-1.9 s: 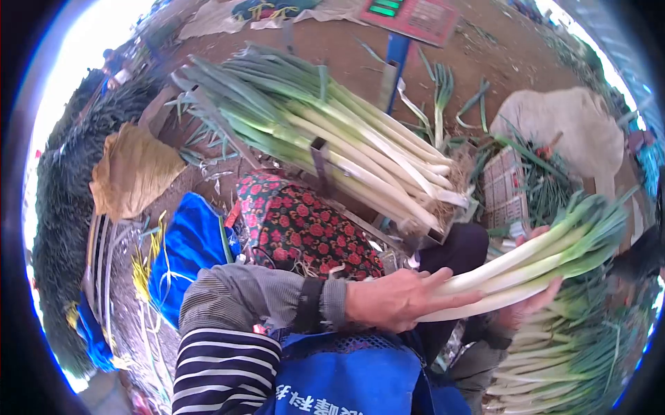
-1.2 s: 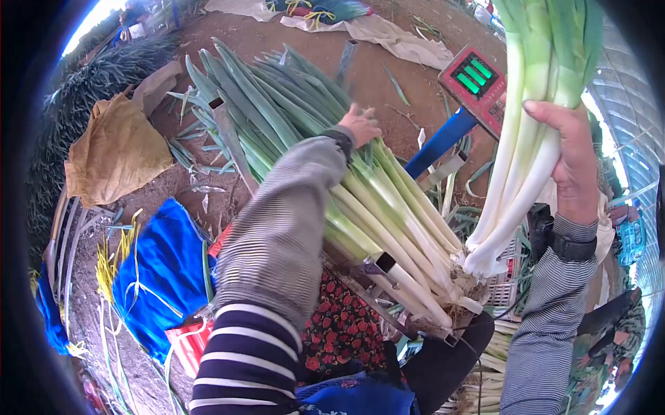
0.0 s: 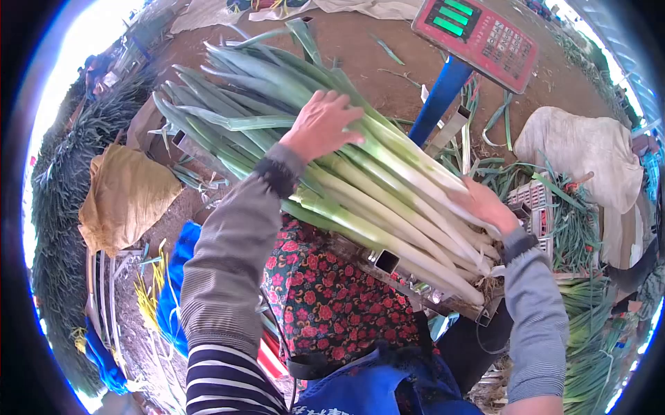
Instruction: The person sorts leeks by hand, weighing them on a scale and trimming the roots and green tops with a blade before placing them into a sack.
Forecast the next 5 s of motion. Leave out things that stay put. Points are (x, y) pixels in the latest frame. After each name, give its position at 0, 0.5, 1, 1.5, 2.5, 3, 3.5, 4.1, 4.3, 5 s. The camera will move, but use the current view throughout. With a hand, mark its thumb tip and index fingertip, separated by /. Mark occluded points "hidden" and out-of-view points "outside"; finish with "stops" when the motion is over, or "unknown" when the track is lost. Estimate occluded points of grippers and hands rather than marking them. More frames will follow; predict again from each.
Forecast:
bunch of leeks: (384, 143) (383, 155) (369, 144) (372, 148) (386, 144) (391, 144) (391, 144) hidden hidden hidden
long thick leek: hidden hidden hidden hidden hidden hidden (340, 147) (394, 101) (413, 85) (397, 127)
left hand: (360, 135)/(356, 115) (376, 104)/(378, 104) (301, 79)/(293, 75) (270, 66)/(265, 49) (352, 98)/(356, 96) (354, 111)/(363, 96) (328, 144)/(349, 124) (401, 166)/(426, 134) (399, 147)/(429, 136) (380, 161)/(405, 140)
right hand: (448, 194)/(457, 176) (447, 226)/(467, 201) (456, 220)/(467, 201) (460, 205)/(464, 198) (468, 188)/(465, 186) (476, 189)/(474, 181) (454, 226)/(463, 200) (480, 190)/(478, 172) (507, 187)/(501, 163) (467, 187)/(469, 179)

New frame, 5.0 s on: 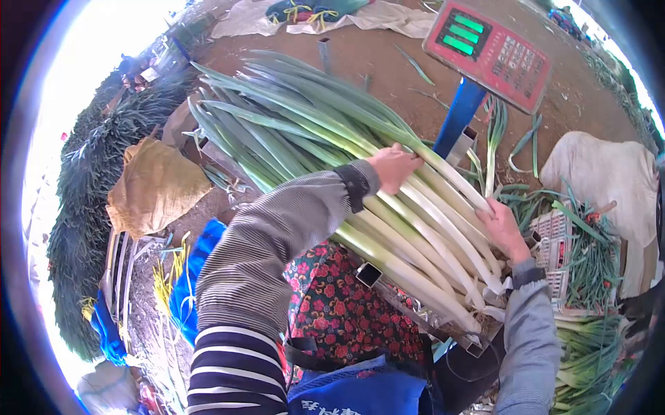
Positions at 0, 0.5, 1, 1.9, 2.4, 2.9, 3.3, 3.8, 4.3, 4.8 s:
pair of leeks: hidden hidden hidden (564, 372) (556, 395) (557, 400) (614, 366) (405, 165) (417, 171) (419, 171)
left hand: (392, 180)/(419, 161) (394, 186)/(419, 171) (393, 179)/(442, 167) (386, 173)/(434, 159) (387, 168)/(437, 161) (376, 175)/(399, 157) (392, 192)/(405, 169) (387, 204)/(400, 180) (404, 184)/(394, 179) (397, 199)/(395, 188)
right hand: (477, 211)/(481, 203) (474, 212)/(478, 209) (480, 214)/(486, 204) (547, 353)/(542, 357) (544, 393)/(542, 386) (557, 395)/(563, 384) (631, 345)/(643, 309) (449, 206)/(453, 188) (456, 223)/(464, 207) (464, 223)/(475, 216)

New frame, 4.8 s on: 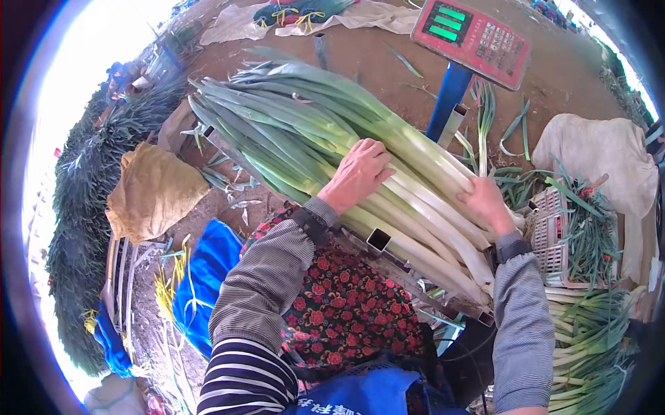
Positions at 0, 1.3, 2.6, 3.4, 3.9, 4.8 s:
thick leek with loose skin: hidden (572, 355) (553, 391) (543, 393) (549, 402) (574, 383)
left hand: (391, 173)/(388, 163) (393, 154)/(398, 131) (517, 414)/(527, 394) (502, 412)/(506, 398) outside (503, 336)/(516, 318)
right hand: (458, 196)/(469, 190) (555, 348)/(560, 367) (543, 393)/(539, 382) (525, 391)/(519, 386) (521, 402)/(514, 399) (581, 381)/(574, 381)

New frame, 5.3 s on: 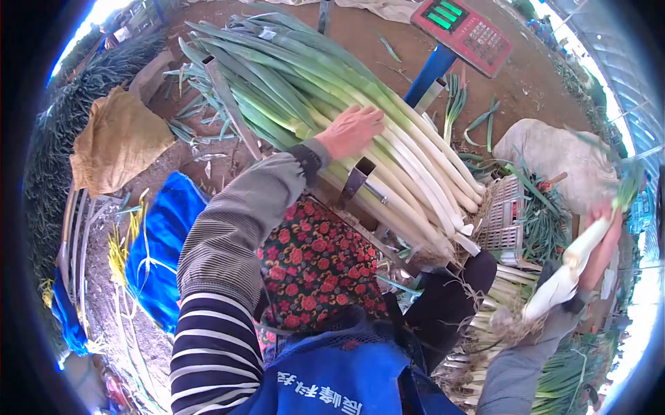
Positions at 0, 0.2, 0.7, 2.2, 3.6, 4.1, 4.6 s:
thick leek with loose skin: (603, 223) (618, 121) (394, 64) (362, 111) (376, 123) stops
left hand: (372, 143)/(381, 130) (378, 139)/(393, 118) (360, 148)/(357, 135) (326, 100)/(330, 98) (253, 46)/(256, 44) (260, 50)/(259, 48) outside
right hand: (616, 208)/(609, 210) (620, 92)/(611, 91) (402, 82)/(400, 75) (398, 147)/(403, 138) (394, 153)/(396, 140) stops

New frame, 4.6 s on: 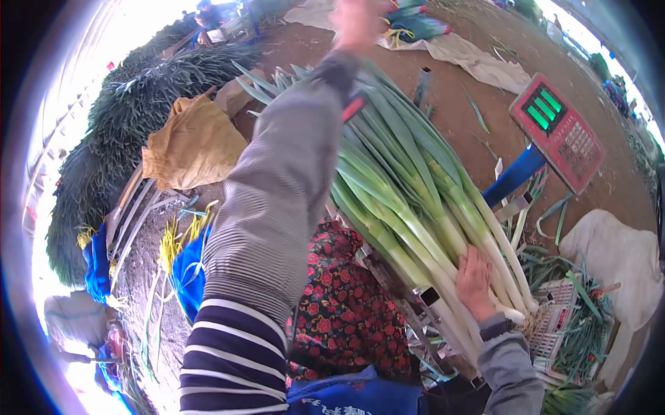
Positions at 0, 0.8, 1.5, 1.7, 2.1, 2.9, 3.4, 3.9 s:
left hand: (363, 13)/outside (436, 215)/(448, 201) (448, 244)/(450, 222) (449, 240)/(448, 223) (445, 249)/(444, 230) (446, 247)/(441, 224) (426, 211)/(430, 197) (410, 193)/(424, 179)
right hand: (461, 260)/(468, 249) (485, 277)/(483, 260) (501, 326)/(508, 317) (500, 323)/(504, 316) (495, 331)/(501, 321) (491, 325)/(499, 323) (499, 325)/(500, 320) (503, 346)/(506, 340)

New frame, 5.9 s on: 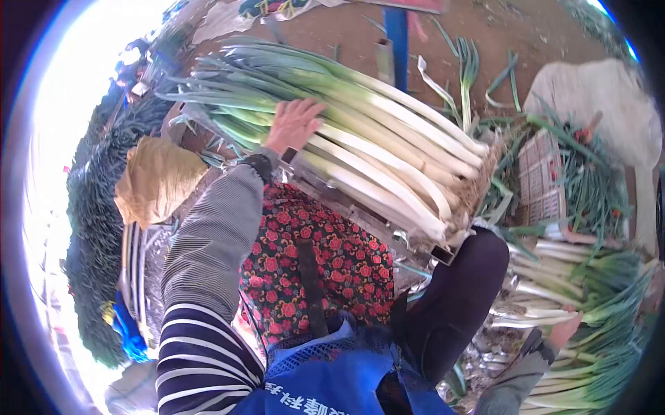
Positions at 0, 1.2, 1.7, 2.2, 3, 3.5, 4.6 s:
slender leek: (569, 314) (371, 109) (369, 116) (365, 124) (365, 124) (365, 124) hidden
leek with bushy roots: hidden hidden hidden hidden (519, 318) (629, 227) (362, 114)
left hand: (318, 121)/(322, 104) (315, 111)/(313, 105) (330, 113)/(334, 97) (336, 115)/(340, 98) (330, 115)/(331, 99) (340, 118)/(334, 103) (342, 121)/(341, 95)
right hand: (579, 310)/(575, 307) (393, 132)/(401, 131) (431, 144)/(431, 137) (485, 196)/(493, 181) (499, 308)/(502, 302) (642, 204)/(631, 224) (379, 136)/(381, 111)

